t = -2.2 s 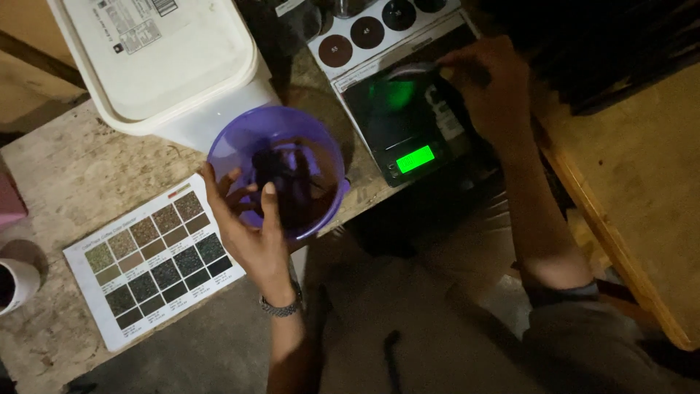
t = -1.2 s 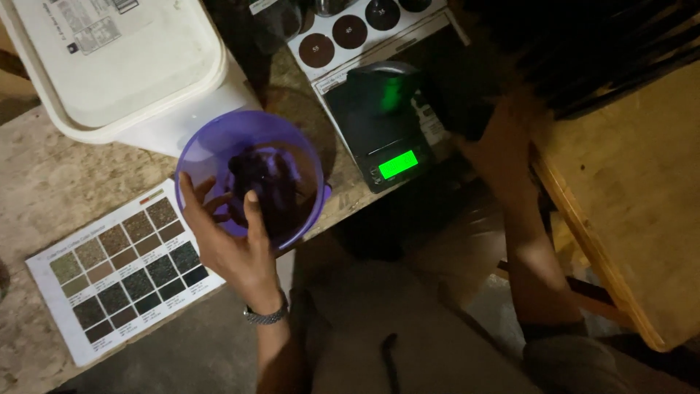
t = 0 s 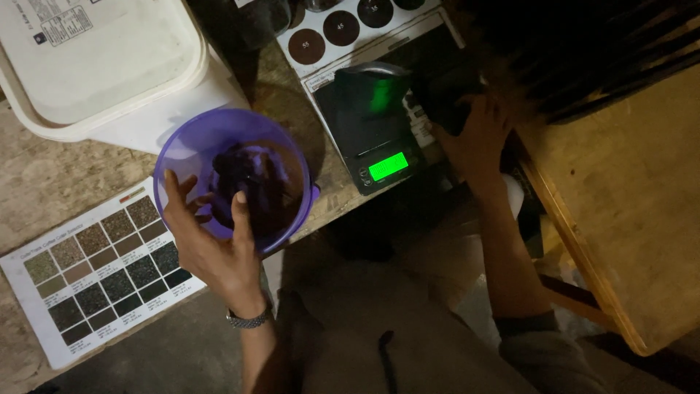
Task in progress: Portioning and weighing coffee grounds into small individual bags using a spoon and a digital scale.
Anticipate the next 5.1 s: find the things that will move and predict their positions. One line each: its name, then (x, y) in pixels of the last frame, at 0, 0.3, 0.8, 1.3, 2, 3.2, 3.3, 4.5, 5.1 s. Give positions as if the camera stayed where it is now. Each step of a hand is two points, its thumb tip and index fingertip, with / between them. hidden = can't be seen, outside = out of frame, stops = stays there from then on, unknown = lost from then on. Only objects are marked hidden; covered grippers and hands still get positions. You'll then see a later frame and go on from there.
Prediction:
small black coffee pouch: (371, 91) (371, 91) (371, 91) (371, 91) (371, 91) (292, 125) (247, 136) (78, 222) (93, 216)
left hand: (239, 190)/(166, 174) (235, 192)/(165, 173) (227, 191)/(177, 171) (229, 192)/(185, 174) (220, 202)/(184, 179) (160, 163)/(320, 134) (135, 176)/(256, 180) (9, 281)/(42, 226) (42, 264)/(64, 222)
right hand: (428, 120)/(467, 99) (426, 120)/(462, 99) (427, 121)/(457, 96) (426, 128)/(456, 95) (432, 92)/(440, 65) (336, 118)/(342, 108) (301, 147)/(307, 138) (236, 211)/(236, 200) (213, 166)/(239, 173)

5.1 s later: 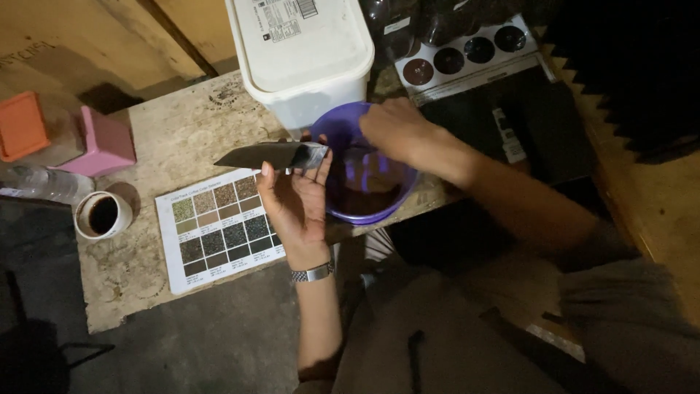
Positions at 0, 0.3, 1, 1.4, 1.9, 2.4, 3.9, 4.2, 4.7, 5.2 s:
small black coffee pouch: (273, 155) (276, 155) (282, 152) (283, 150) (285, 151) (284, 151) (310, 150) (293, 156) (284, 158) (290, 157)
metal spoon: hidden hidden (389, 153) (401, 154) (396, 149) (379, 173) (389, 117) (406, 122) (371, 164) (400, 135)
left hand: (266, 166)/(282, 143) (268, 163)/(286, 138) (297, 157)/(298, 131) (303, 159)/(291, 129) (303, 158)/(291, 129) (302, 157)/(292, 128) (323, 152)/(322, 128) (301, 161)/(306, 137) (283, 161)/(293, 144) (307, 158)/(306, 143)
right hand: (362, 135)/(379, 144) (386, 145)/(397, 157) (403, 153)/(407, 154) (414, 153)/(422, 154) (407, 148)/(413, 155) (389, 176)/(400, 168) (405, 119)/(408, 106) (414, 122)/(420, 115) (373, 172)/(382, 170) (408, 134)/(408, 132)

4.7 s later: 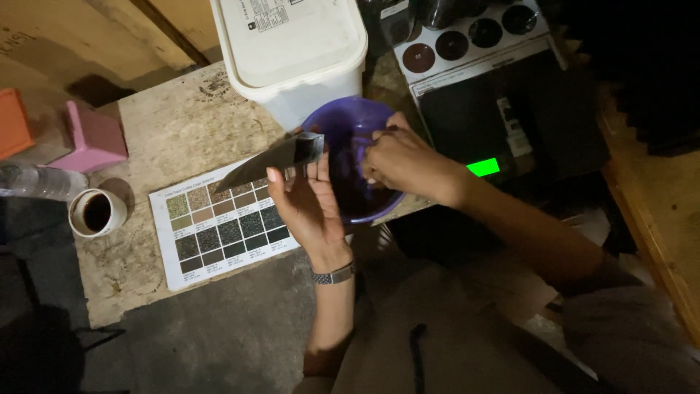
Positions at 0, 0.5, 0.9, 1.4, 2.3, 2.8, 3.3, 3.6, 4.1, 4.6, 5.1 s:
small black coffee pouch: (273, 160) (280, 159) (295, 158) (295, 164) (363, 145) (360, 141) (366, 138) (434, 95) (483, 96) stops
metal spoon: (365, 164) (395, 138) (385, 126) (398, 112) hidden hidden hidden (349, 156) stops
left hand: (269, 168)/(280, 149) (293, 165)/(293, 147) (320, 162)/(303, 140) (293, 172)/(305, 146) (320, 151)/(381, 150) (325, 167)/(307, 157) (361, 166)/(292, 139) (370, 161)/(308, 134) (375, 160)/(319, 133) (377, 162)/(322, 133) (381, 161)/(327, 133)
right hand: (367, 173)/(378, 171) (403, 136)/(403, 134) (394, 126)/(399, 118) (413, 112)/(419, 99) (399, 141)/(398, 133) (401, 121)/(401, 120) (412, 118)/(412, 114) (518, 69)/(520, 61) (544, 75)/(549, 72) (559, 100)/(574, 79) (546, 136)/(581, 116)

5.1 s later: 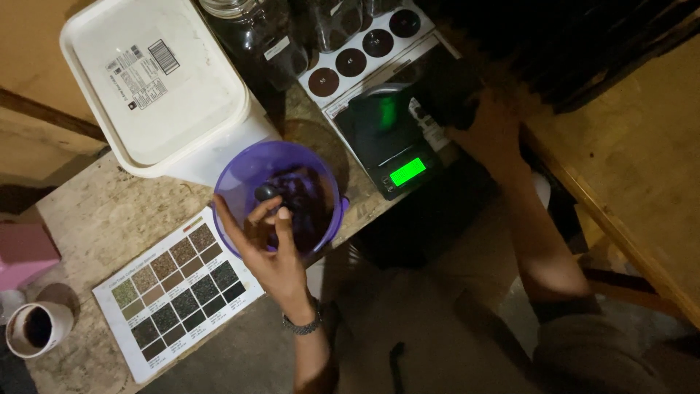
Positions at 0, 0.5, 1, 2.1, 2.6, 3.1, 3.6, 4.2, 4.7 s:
small black coffee pouch: (380, 109) (380, 109) (380, 109) (378, 113) (376, 114) (344, 124) (237, 189) (162, 252) (161, 249)
left hand: (278, 210)/(214, 200) (280, 210)/(217, 196) (277, 210)/(219, 194) (273, 213)/(219, 193) (277, 218)/(227, 195) (263, 215)/(284, 218) (182, 233)/(229, 170) (137, 283)/(142, 246) (135, 276)/(146, 239)
right hand: (449, 128)/(473, 102) (439, 110)/(462, 91) (434, 93)/(442, 79) (408, 93)/(409, 88) (405, 89)/(407, 85) (368, 107)/(377, 98) (270, 195)/(270, 187) (289, 212)/(290, 200) (275, 211)/(283, 203)

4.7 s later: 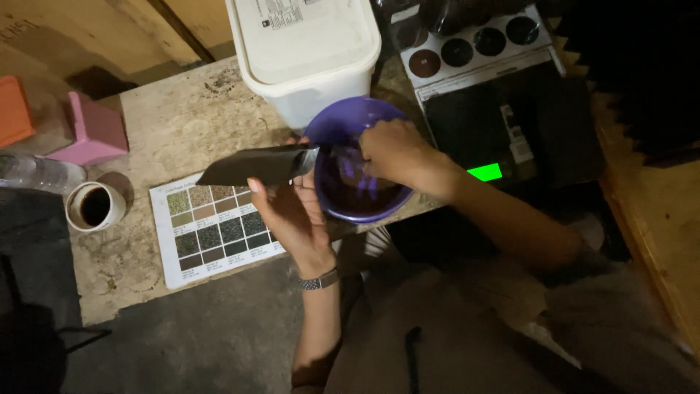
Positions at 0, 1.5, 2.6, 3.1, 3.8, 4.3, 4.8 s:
small black coffee pouch: (259, 165) (267, 159) (382, 138) (516, 64) (497, 100) stops
metal spoon: (359, 160) (397, 144) hidden hidden hidden hidden hidden
left hand: (249, 177)/(263, 147) (278, 156)/(269, 149) (337, 148)/(408, 141) (369, 149)/(381, 133) (372, 144)/(386, 134) stops
right hand: (364, 167)/(372, 162) (412, 153)/(417, 145) (433, 124)/(434, 119) (588, 47)/(590, 53) (594, 74)/(569, 73) (540, 138)/(581, 116) (545, 134)/(586, 116)

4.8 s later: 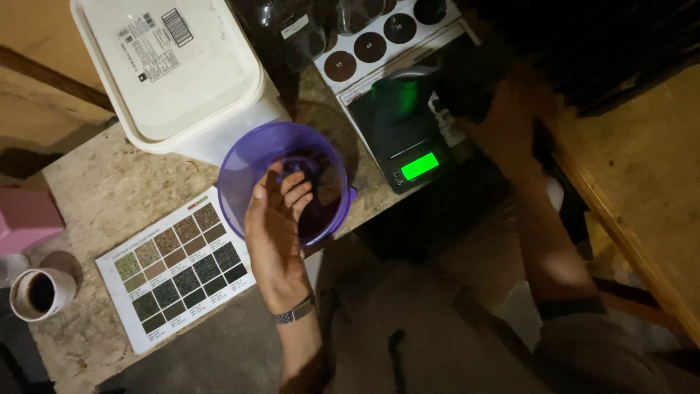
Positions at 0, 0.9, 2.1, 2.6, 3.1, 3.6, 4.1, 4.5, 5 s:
small black coffee pouch: (402, 93) (402, 93) (420, 120) (449, 120) (526, 141) (647, 149) (694, 152) (684, 144) outside
left hand: (258, 188)/(277, 164) (375, 106)/(340, 65) (420, 115)/(422, 110) (458, 125)/(446, 115) (554, 137)/(543, 128) (671, 139)/(660, 127) outside outside outside
right hand: (456, 116)/(491, 89) (461, 82)/(468, 74) (445, 109)/(449, 95) (481, 111)/(494, 105) (563, 124)/(577, 118) (659, 153)/outside (646, 178)/outside (648, 161)/outside outside

